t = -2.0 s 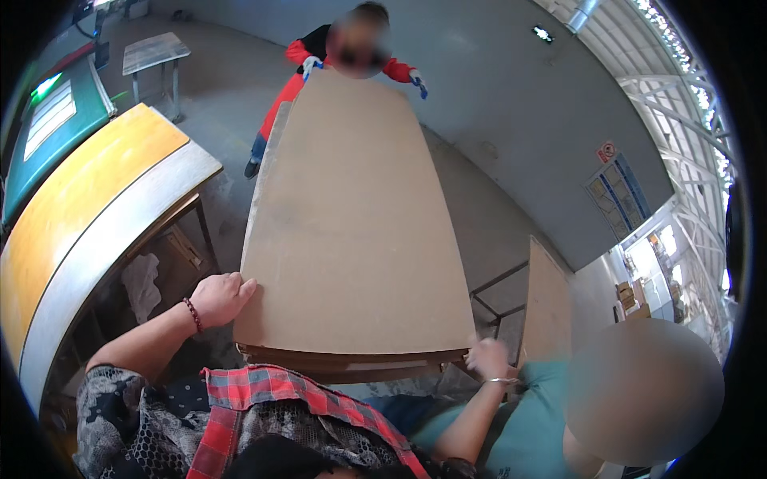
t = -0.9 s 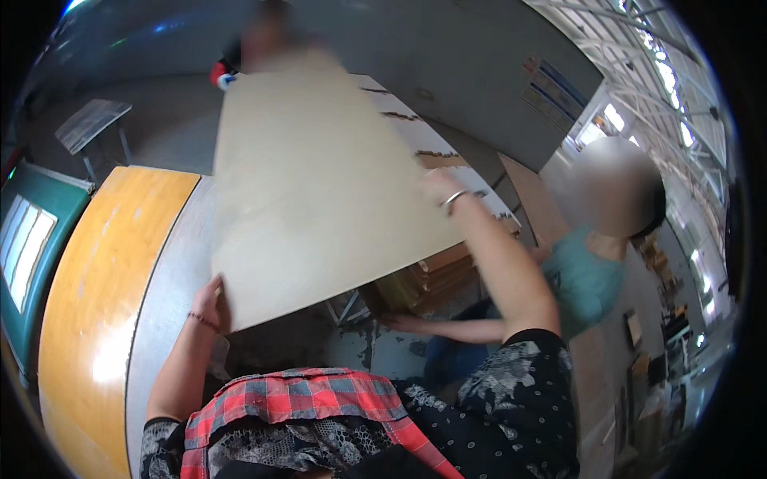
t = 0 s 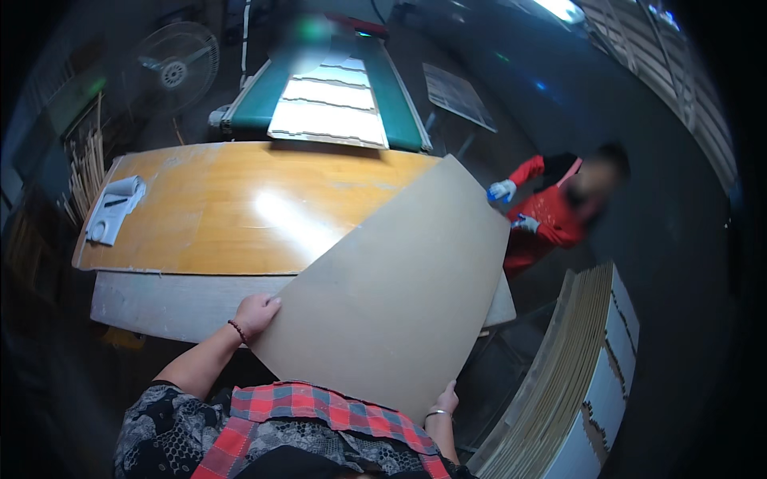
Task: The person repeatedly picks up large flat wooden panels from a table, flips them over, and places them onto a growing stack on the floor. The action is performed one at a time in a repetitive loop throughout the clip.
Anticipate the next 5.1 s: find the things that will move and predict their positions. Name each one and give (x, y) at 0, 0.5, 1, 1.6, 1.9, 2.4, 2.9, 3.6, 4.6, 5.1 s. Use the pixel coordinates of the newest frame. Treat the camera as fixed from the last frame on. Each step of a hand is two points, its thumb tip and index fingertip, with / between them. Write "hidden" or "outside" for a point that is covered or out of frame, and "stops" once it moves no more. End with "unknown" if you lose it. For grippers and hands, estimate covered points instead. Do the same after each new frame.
large tan wooden panel: (395, 287) (336, 272) (317, 175) (322, 137) (323, 151) (309, 199) (303, 268) (384, 353) (327, 232) hidden
large two-tone wooden panel: (327, 102) (327, 102) (327, 102) (327, 102) (315, 283) hidden hidden hidden hidden (453, 355)
left hand: (279, 300)/(270, 307) (210, 279)/(208, 285) (210, 246)/(206, 258) (255, 188)/(244, 192) (250, 213)/(247, 221) (220, 254)/(224, 258) (198, 380)/(202, 380) (244, 419)/(250, 417) (178, 190)/(200, 173) outside
right hand: (454, 379)/(441, 379) (422, 385)/(409, 377) (422, 267)/(410, 264) (397, 175)/(407, 179) (396, 209)/(396, 223) (387, 268)/(384, 280) (371, 411)/(368, 417) (412, 472)/(401, 470) (310, 358)/(297, 357) (293, 418)/(301, 405)

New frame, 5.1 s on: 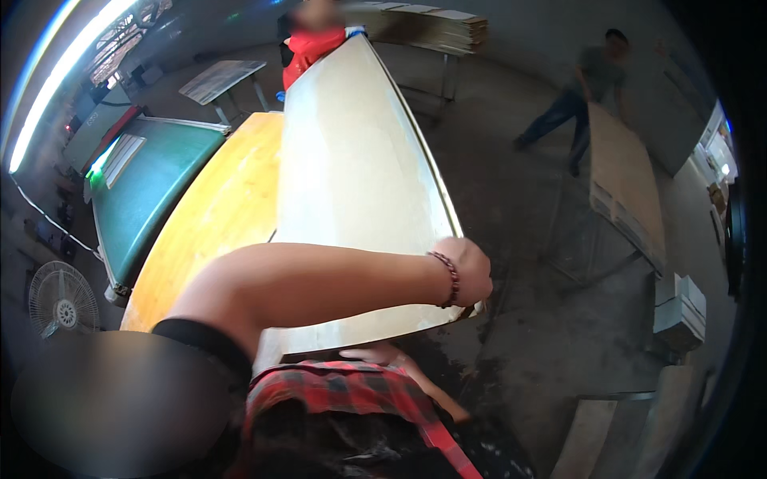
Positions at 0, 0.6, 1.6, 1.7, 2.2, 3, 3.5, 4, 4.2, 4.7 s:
large two-tone wooden panel: (354, 180) (359, 204) (443, 190) (467, 183) (539, 181) (540, 164) (542, 172) (536, 175) (527, 182) (512, 192)
wood-topped metal cart: (623, 186) (623, 186) (623, 186) (623, 186) (623, 186) (622, 135) (623, 142) (612, 142) (604, 149) (592, 165)
left hand: (484, 286)/(462, 283) (360, 260)/(355, 241) (331, 304)/(329, 317) (359, 300)/(355, 313) (486, 261)/(471, 268) (510, 240)/(493, 252) (558, 252)/(554, 259) (541, 257)/(537, 267) (496, 259)/(488, 269) (466, 257)/(451, 272)
right hand: (348, 356)/(340, 342) (451, 310)/(440, 309) (536, 252)/(536, 267) (558, 250)/(557, 264) (608, 258)/(606, 268) (620, 238)/(625, 233) (618, 238)/(635, 237) (613, 212)/(623, 216) (603, 234)/(609, 240) (593, 246)/(599, 252)

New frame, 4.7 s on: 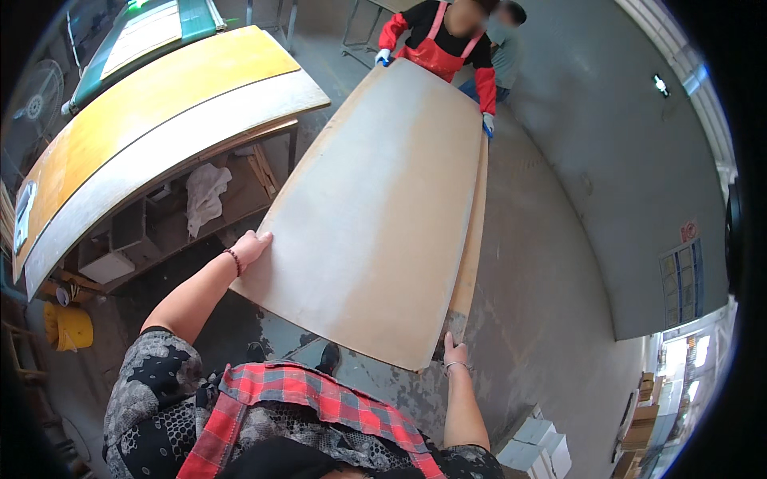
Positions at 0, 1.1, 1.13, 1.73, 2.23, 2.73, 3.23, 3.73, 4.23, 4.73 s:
large two-tone wooden panel: (378, 210) (395, 185) (398, 189) (275, 164) (150, 130) (129, 85) (132, 89) (129, 110) (142, 186) (172, 188)
wood-topped metal cart: (472, 234) (491, 270) stops
left hand: (271, 233)/(258, 240) (300, 289)/(280, 283) (305, 292)/(285, 287) (175, 229)/(186, 243) (75, 223)/(82, 236) (80, 174)/(83, 188) (96, 184)/(91, 189) (90, 212)/(85, 217) (91, 295)/(104, 302) (110, 314)/(122, 323)
right hand: (447, 332)/(455, 345) (466, 339)/(470, 346) (468, 339)/(471, 346) (450, 254)/(432, 264) (286, 188)/(283, 198) (223, 84)/(221, 96) (206, 109)/(213, 108) (206, 137)/(217, 141) (204, 238)/(212, 255) (263, 298)/(268, 311)

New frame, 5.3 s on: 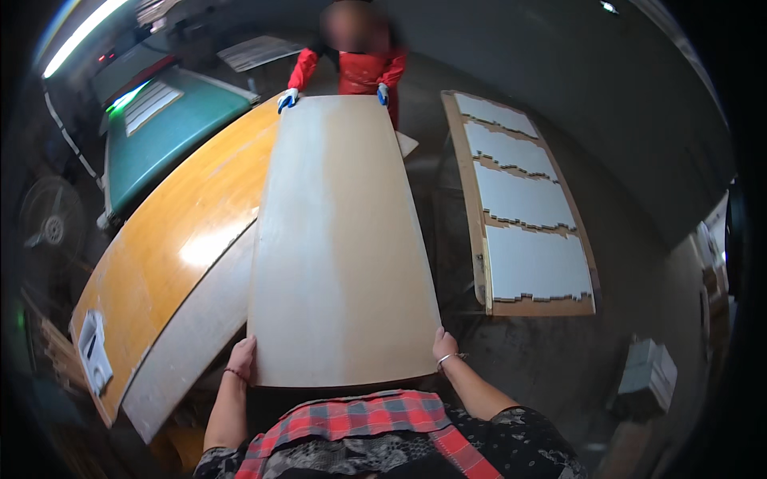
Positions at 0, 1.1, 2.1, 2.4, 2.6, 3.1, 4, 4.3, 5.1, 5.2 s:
large two-tone wooden panel: (339, 228) hidden hidden hidden hidden hidden hidden (523, 190) stops
large wooden panel with dark spots: hidden (439, 235) (445, 218) (525, 216) (555, 221) (561, 214) (575, 202) (430, 211) (280, 184) (262, 168)
left hand: (257, 329)/(268, 333) (492, 308)/(484, 304) (307, 278)/(311, 293) (406, 274)/(404, 289) (446, 266)/(434, 281) (465, 302)/(441, 312) (457, 299)/(454, 310) (282, 317)/(290, 320) (187, 262)/(191, 270) (180, 247)/(184, 255)
right hand: (442, 327)/(441, 340) (418, 355)/(424, 333) (512, 313)/(501, 309) (577, 306)/(568, 299) (594, 304)/(583, 302) (595, 299)/(590, 316) (615, 263)/(608, 267) (504, 297)/(509, 303) (402, 222)/(391, 230) (391, 201)/(379, 209)

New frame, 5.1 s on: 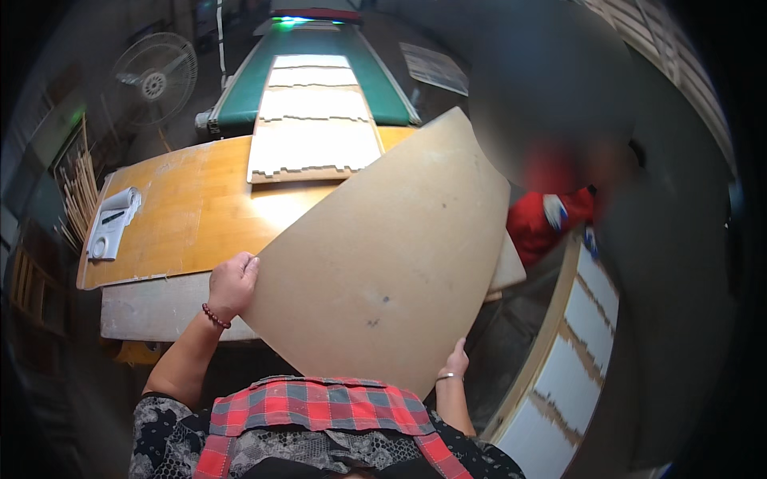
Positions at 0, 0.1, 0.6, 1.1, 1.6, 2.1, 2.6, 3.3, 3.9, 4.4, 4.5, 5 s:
large wooden panel with dark spots: (395, 251) (388, 220) (330, 118) (310, 126) (311, 157) (303, 265) (385, 348) (416, 291) (424, 242) hidden hidden hidden
large wooden panel with white streaks: (312, 114) (312, 114) (312, 114) (312, 114) hidden hidden hidden hidden hidden (498, 369) (526, 420) (514, 360)
left hand: (256, 261)/(254, 267) (256, 240)/(255, 247) (246, 214)/(248, 223) (256, 226)/(247, 232) (240, 262)/(230, 265) (234, 391)/(219, 384) (265, 421)/(250, 411) (280, 304)/(285, 315) (251, 187)/(277, 166) (517, 443)/(512, 429) (506, 452)/(501, 441) (434, 363)/(440, 349)
right hand: (463, 337)/(449, 335) (469, 314)/(454, 312) (431, 161)/(422, 168) (401, 197)/(405, 206) (408, 245)/(407, 250) (412, 374)/(408, 386) (446, 428)/(438, 435) (429, 417)/(417, 421) (359, 355)/(343, 356) (347, 366)/(355, 348) (397, 447)/(419, 423) (450, 445)/(449, 438)

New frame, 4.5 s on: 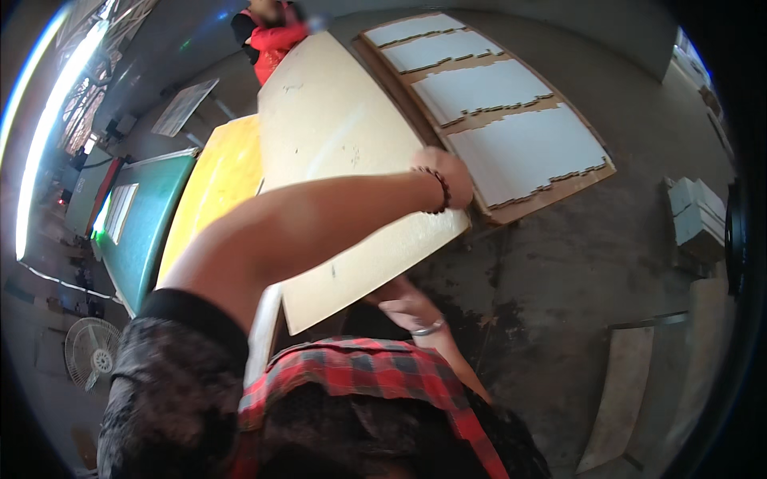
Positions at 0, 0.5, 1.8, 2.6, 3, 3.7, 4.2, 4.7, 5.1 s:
large wooden panel with white streaks: (348, 162) (347, 151) (516, 81) (524, 54) (445, 107) (255, 201) (262, 209) (192, 230) (156, 226)
left hand: (454, 191)/(441, 192) (356, 225)/(348, 213) (436, 174)/(423, 187) (469, 202)/(457, 204) (400, 215)/(402, 222) (255, 324)/(263, 329) (217, 324)/(224, 331) (212, 319)/(219, 331) (202, 320)/(212, 332)
right hand: (381, 305)/(372, 269) (449, 246)/(447, 242) (593, 190)/(589, 203) (599, 134)/(590, 135) (574, 106)/(570, 112) (379, 218)/(384, 236) (347, 191)/(357, 206) (348, 182)/(344, 193) (287, 158)/(285, 169)

